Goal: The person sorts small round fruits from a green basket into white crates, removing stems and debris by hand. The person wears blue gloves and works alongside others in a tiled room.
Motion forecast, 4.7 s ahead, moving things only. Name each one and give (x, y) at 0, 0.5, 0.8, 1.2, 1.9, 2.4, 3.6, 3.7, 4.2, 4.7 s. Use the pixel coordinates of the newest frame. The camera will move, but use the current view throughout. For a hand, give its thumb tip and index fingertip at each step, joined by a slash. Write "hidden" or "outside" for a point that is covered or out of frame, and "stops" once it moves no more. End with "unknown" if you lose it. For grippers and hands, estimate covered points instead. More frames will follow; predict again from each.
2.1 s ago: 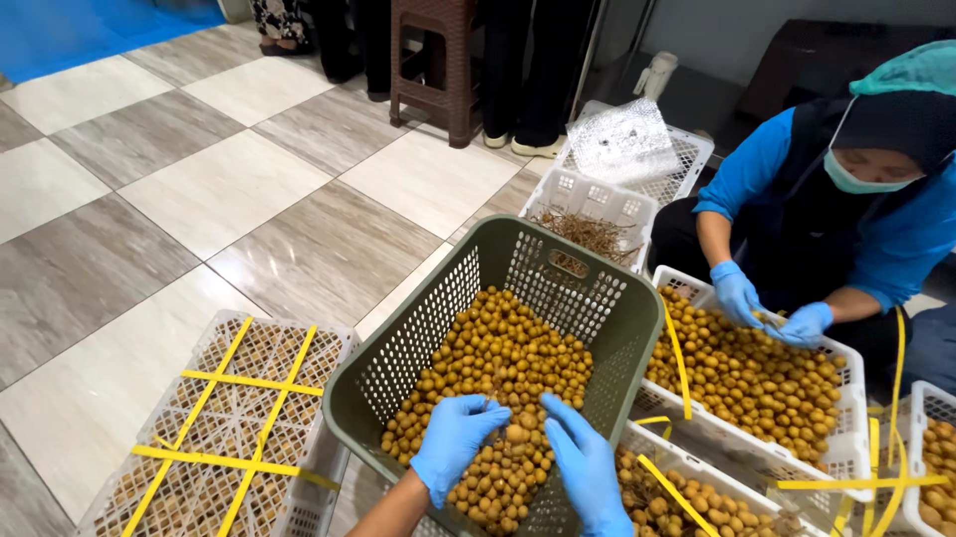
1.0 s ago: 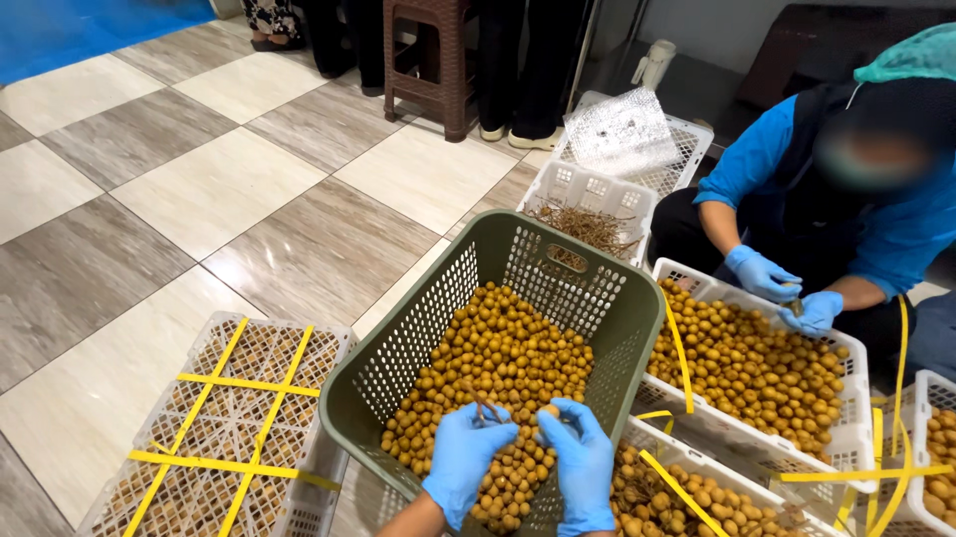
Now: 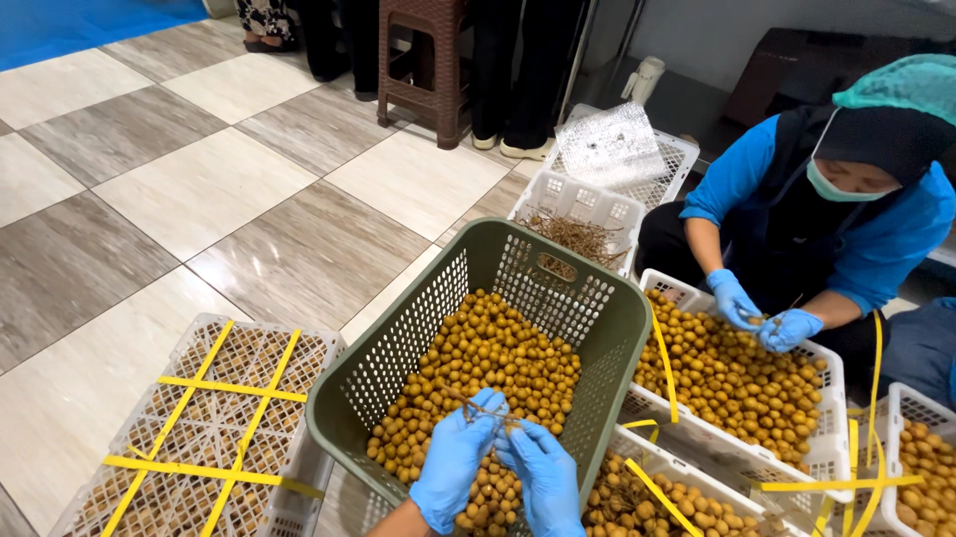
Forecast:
small brown longan twig with few fruits: (487, 412) (498, 408) (559, 293) hidden hidden hidden hidden hidden hidden hidden
longan bunch on a long stem: hidden hidden hidden hidden hidden hidden hidden outside (643, 512) (503, 423)
left hand: (487, 416)/(492, 393) (511, 437)/(512, 430) (519, 406)/(493, 383) (519, 393)/(495, 371) (544, 411)/(533, 400) (532, 408)/(516, 389) (563, 423)/(546, 398) (566, 425)/(549, 400) (615, 509)/(625, 447) (495, 399)/(512, 405)
right hand: (520, 433)/(514, 422) (521, 437)/(520, 421) (572, 327)/(569, 321) (648, 294)/(642, 286) outside/(611, 512) (601, 531)/(608, 530) outside outside (683, 531)/(662, 488) (538, 393)/(534, 364)

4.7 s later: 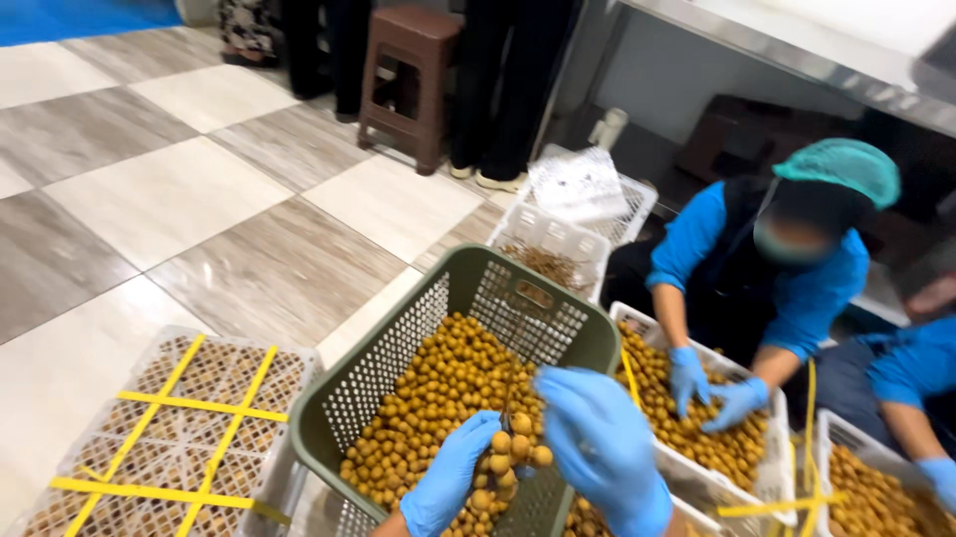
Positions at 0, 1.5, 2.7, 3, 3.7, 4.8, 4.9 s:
longan bunch on a long stem: (508, 443) (469, 435) (458, 421) (463, 432) (465, 420) stops
left hand: (495, 422)/(509, 428) (450, 399)/(453, 413) (434, 392)/(449, 406) (449, 396)/(463, 403) (450, 391)/(466, 397) (462, 398)/(462, 400) (465, 399)/(463, 404)
right hand: (549, 413)/(547, 386) (495, 418)/(487, 393) (481, 437)/(480, 399) (484, 443)/(484, 414) (501, 427)/(497, 383) (472, 444)/(479, 409) (477, 439)/(479, 412)

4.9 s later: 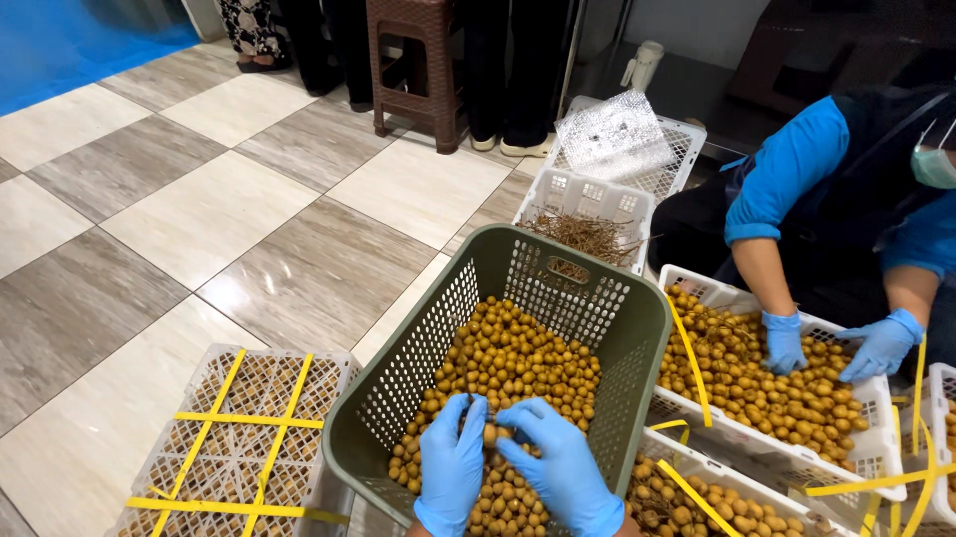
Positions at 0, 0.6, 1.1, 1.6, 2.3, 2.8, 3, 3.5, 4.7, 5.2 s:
longan bunch on a long stem: (490, 430) (495, 426) (490, 431) (476, 431) (450, 411) (471, 422) (477, 420) stops
left hand: (482, 404)/(482, 407) (476, 403)/(480, 409) (461, 397)/(477, 406) (443, 388)/(466, 392) (415, 383)/(447, 385) (442, 384)/(470, 396) (446, 386)/(476, 395) (457, 390)/(493, 397) (509, 424)/(514, 428) (501, 415)/(507, 414)
right hand: (498, 448)/(499, 418) (520, 422)/(518, 403) (543, 401)/(535, 388) (503, 464)/(495, 434) (528, 415)/(529, 400) (498, 452)/(491, 437) (500, 446)/(495, 429) (519, 425)/(515, 394) (550, 411)/(531, 397) (536, 433)/(530, 413)

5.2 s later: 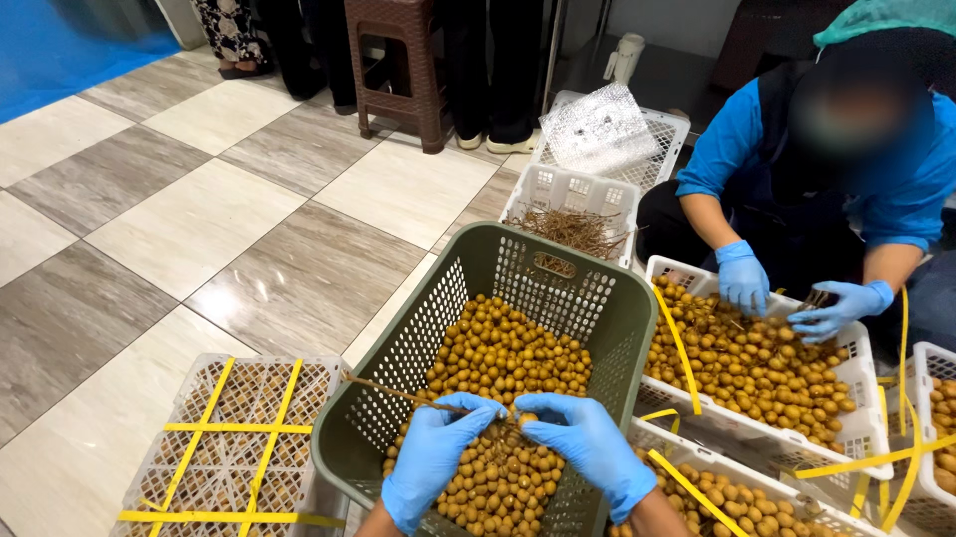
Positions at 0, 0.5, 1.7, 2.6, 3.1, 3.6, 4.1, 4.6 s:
left hand: (489, 411)/(496, 410) (498, 416)/(504, 416) (471, 390)/(480, 399) (487, 416)/(491, 411) (488, 411)/(493, 408) (499, 419)/(499, 416) (485, 409)/(485, 409) (480, 404)/(481, 405)
right hand: (524, 428)/(518, 408) (519, 417)/(522, 408) (536, 398)/(521, 378) (510, 429)/(512, 405) (527, 407)/(528, 403) (507, 435)/(511, 416) (533, 396)/(537, 387) (508, 440)/(503, 421)

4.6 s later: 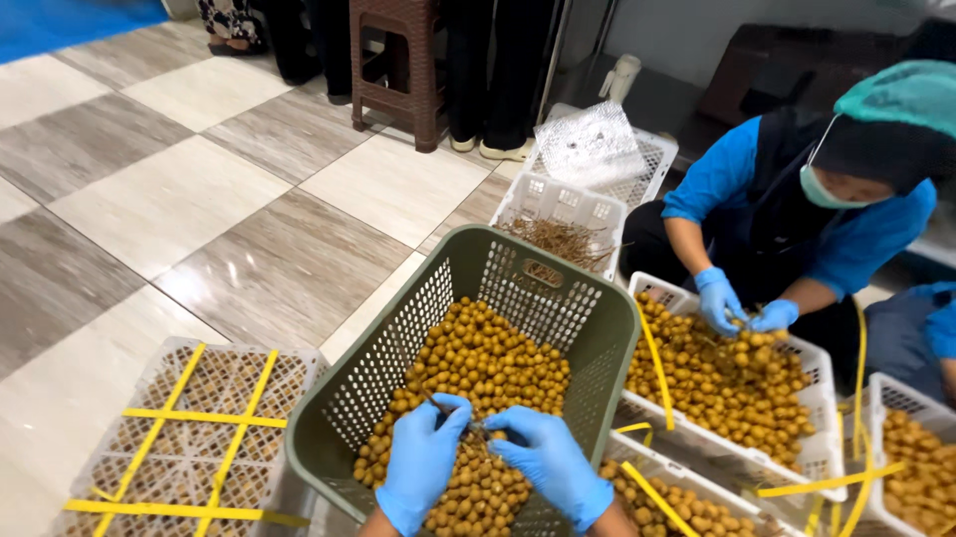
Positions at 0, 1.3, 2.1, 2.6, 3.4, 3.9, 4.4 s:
loose yellow plastic strap: (662, 503) (662, 503) (662, 503) outside (704, 491) stops
left hand: (465, 411)/(465, 412) (471, 374)/(462, 358) (524, 407)/(512, 384) (543, 402)/(530, 376) (550, 404)/(537, 376) (544, 408)/(528, 377) (542, 406)/(525, 375)
right hand: (491, 448)/(487, 429) (652, 328)/(642, 319) outside outside outside outside outside

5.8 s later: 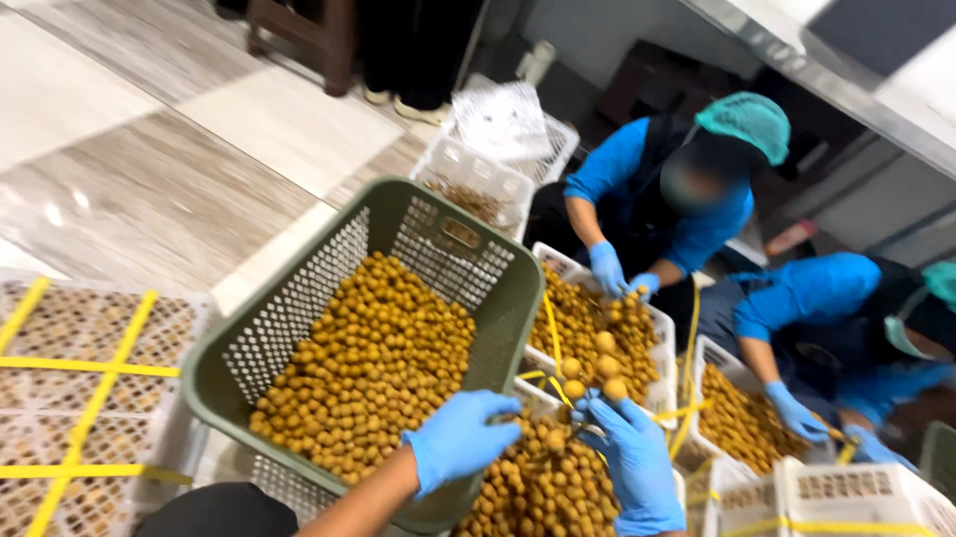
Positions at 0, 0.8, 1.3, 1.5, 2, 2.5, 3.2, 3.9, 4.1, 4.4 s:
branching longan cluster: (589, 388) (444, 336) (399, 330) (397, 318) (403, 346) (413, 367) (415, 360) (400, 378) (401, 394) (408, 387)
left hand: (515, 428)/(519, 408) (436, 397)/(450, 400) (406, 367)/(409, 376) (398, 362)/(393, 369) (390, 367)/(381, 370) (400, 383)/(390, 387) (397, 367)/(387, 373) (384, 392)/(374, 390) (391, 399)/(382, 398) (394, 390)/(383, 392)
right hand: (600, 406)/(590, 393) (462, 354)/(444, 344) (432, 364)/(409, 363) (404, 382)/(401, 366) (401, 388)/(393, 384) (420, 379)/(443, 359) (416, 387)/(419, 384) (418, 390)/(416, 359) (404, 401)/(406, 374) (440, 374)/(444, 359)

